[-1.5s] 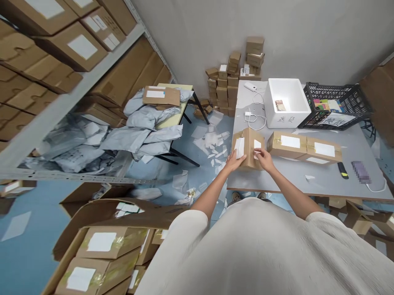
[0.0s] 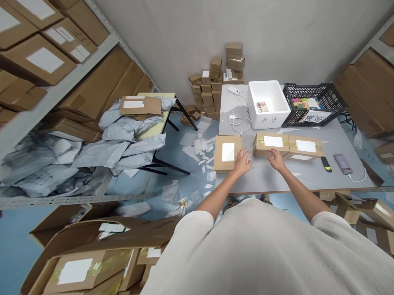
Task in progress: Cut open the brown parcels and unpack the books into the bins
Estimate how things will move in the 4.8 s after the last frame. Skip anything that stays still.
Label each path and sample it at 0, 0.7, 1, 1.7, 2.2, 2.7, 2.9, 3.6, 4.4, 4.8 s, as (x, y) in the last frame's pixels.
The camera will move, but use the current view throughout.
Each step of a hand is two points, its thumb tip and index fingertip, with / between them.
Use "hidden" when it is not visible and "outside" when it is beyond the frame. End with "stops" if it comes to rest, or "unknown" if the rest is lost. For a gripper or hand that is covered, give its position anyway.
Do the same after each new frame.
small brown cardboard parcel: (272, 144) (269, 144) (264, 145) (265, 150) (252, 152) stops
left hand: (248, 162)/(251, 151) (270, 163)/(268, 151) (270, 159)/(262, 148) (263, 163)/(262, 148) (239, 159)/(240, 154) (241, 162)/(242, 154) (251, 159)/(252, 151) (287, 152)/(283, 143) (286, 155)/(279, 147) (286, 158)/(278, 149)
right hand: (268, 156)/(266, 150) (280, 149)/(276, 142) (278, 148)/(274, 143) (275, 160)/(273, 153) (260, 168)/(257, 162) (260, 167)/(258, 162) (270, 162)/(267, 158) (307, 146)/(307, 138) (311, 151)/(310, 147) unknown

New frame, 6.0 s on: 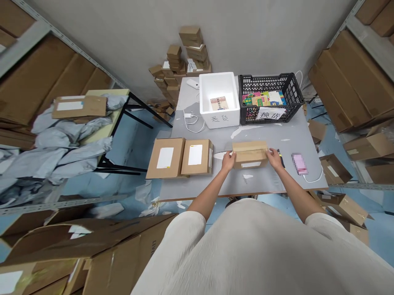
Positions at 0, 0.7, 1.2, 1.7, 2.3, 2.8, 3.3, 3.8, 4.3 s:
long taped brown parcel: (250, 153) (250, 157) (252, 148) (251, 157) (252, 157) (257, 152) (256, 151) (240, 149) (237, 149)
left hand: (235, 152)/(232, 151) (238, 158)/(232, 148) (238, 151)/(234, 150) (238, 164)/(232, 154) (240, 153)/(231, 144) (241, 154)/(237, 151) (245, 159)/(249, 156) (249, 152)/(247, 146) (229, 153)/(228, 145)
right hand: (266, 150)/(268, 149) (263, 155)/(265, 144) (265, 149)/(269, 144) (264, 160)/(268, 154) (265, 148)/(269, 145) (269, 150)/(272, 151) (270, 151)/(272, 149) (258, 143)/(253, 144) (248, 152)/(251, 148)

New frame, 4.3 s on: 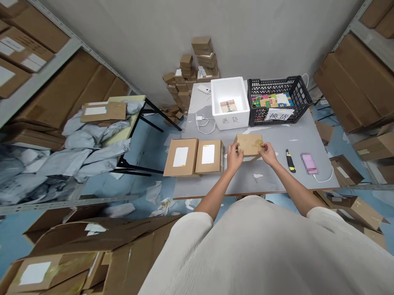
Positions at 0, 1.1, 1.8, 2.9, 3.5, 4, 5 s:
long taped brown parcel: (249, 147) (254, 143) (249, 150) (260, 152) stops
black and yellow utility knife: (290, 161) (290, 161) (290, 161) (290, 158) (288, 155) (285, 140) (255, 151)
left hand: (241, 151)/(240, 144) (262, 149)/(263, 145) (238, 157)/(235, 149) (255, 161)/(256, 158) (254, 160)/(254, 156) (251, 162)/(253, 156) (251, 167)/(256, 158)
right hand: (258, 150)/(261, 146) (270, 143)/(267, 141) (263, 153)/(264, 147) (290, 163)/(290, 161) (285, 162)/(287, 159) (282, 140)/(280, 141) (258, 153)/(256, 151)

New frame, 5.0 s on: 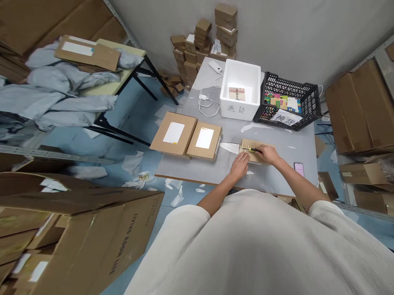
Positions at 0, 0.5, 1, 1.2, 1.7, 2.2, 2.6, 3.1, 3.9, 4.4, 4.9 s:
black and yellow utility knife: (254, 150) (254, 149) (257, 149) (263, 150) (284, 154) (289, 158) (287, 158) (279, 154) (286, 160) stops
left hand: (245, 165)/(252, 156) (245, 165)/(251, 156) (245, 165)/(251, 156) (247, 164)/(251, 154) (246, 162)/(250, 153) (258, 162)/(261, 152) stops
right hand: (256, 152)/(254, 149) (256, 151)/(254, 150) (260, 151)/(259, 151) (266, 152)/(265, 153) (286, 156)/(283, 156) (289, 160)/(286, 159) (287, 160)/(283, 159) (282, 154)/(277, 155) (281, 162)/(282, 165) (280, 162)/(278, 165) (280, 161)/(279, 164)

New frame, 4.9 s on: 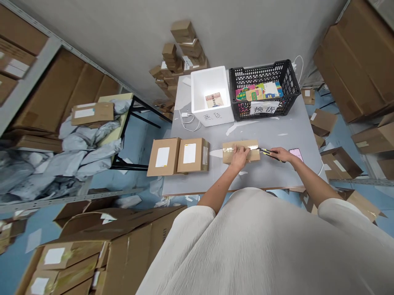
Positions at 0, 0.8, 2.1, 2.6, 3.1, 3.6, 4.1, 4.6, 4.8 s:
black and yellow utility knife: (268, 152) (268, 152) (271, 145) (244, 140) (255, 144) (261, 143) (261, 145) (265, 150) (270, 152)
left hand: (248, 161)/(249, 151) (247, 150)/(251, 140) (249, 153)/(249, 144) (236, 160)/(236, 157) (241, 153)/(241, 149) (256, 153)/(249, 141) (242, 162)/(253, 148) (249, 163)/(252, 153) (249, 163)/(251, 154)
right hand: (266, 154)/(268, 156) (271, 155)/(268, 150) (271, 149)/(271, 143) (246, 144)/(246, 140) (255, 150)/(256, 147) (259, 146)/(261, 145) (260, 146)/(262, 147) (265, 151)/(266, 155) (269, 153)/(271, 154)

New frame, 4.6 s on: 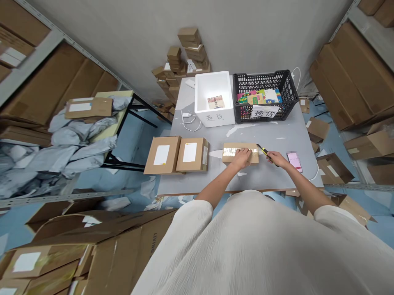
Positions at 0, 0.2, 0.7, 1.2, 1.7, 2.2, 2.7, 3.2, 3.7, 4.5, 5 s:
long taped brown parcel: (241, 153) (240, 153) (240, 153) (240, 154) (240, 153) (240, 154) (240, 154) (240, 154) (241, 154) (247, 162) (246, 149)
left hand: (249, 164)/(252, 155) (248, 165)/(251, 155) (248, 164)/(252, 156) (248, 165)/(251, 156) (248, 164)/(252, 155) (248, 154)/(251, 146) (247, 153)/(252, 145) (249, 153)/(252, 143) (249, 157)/(248, 148) (240, 158)/(234, 151) (238, 164)/(230, 149)
right hand: (265, 152)/(266, 157) (269, 155)/(270, 156) (267, 150)/(264, 150) (269, 156)/(266, 157) (267, 157)/(265, 160) (270, 153)/(270, 154) (270, 161)/(266, 156) (267, 159)/(264, 154) (269, 157)/(269, 153) (265, 152)/(266, 150) (265, 156)/(267, 154)

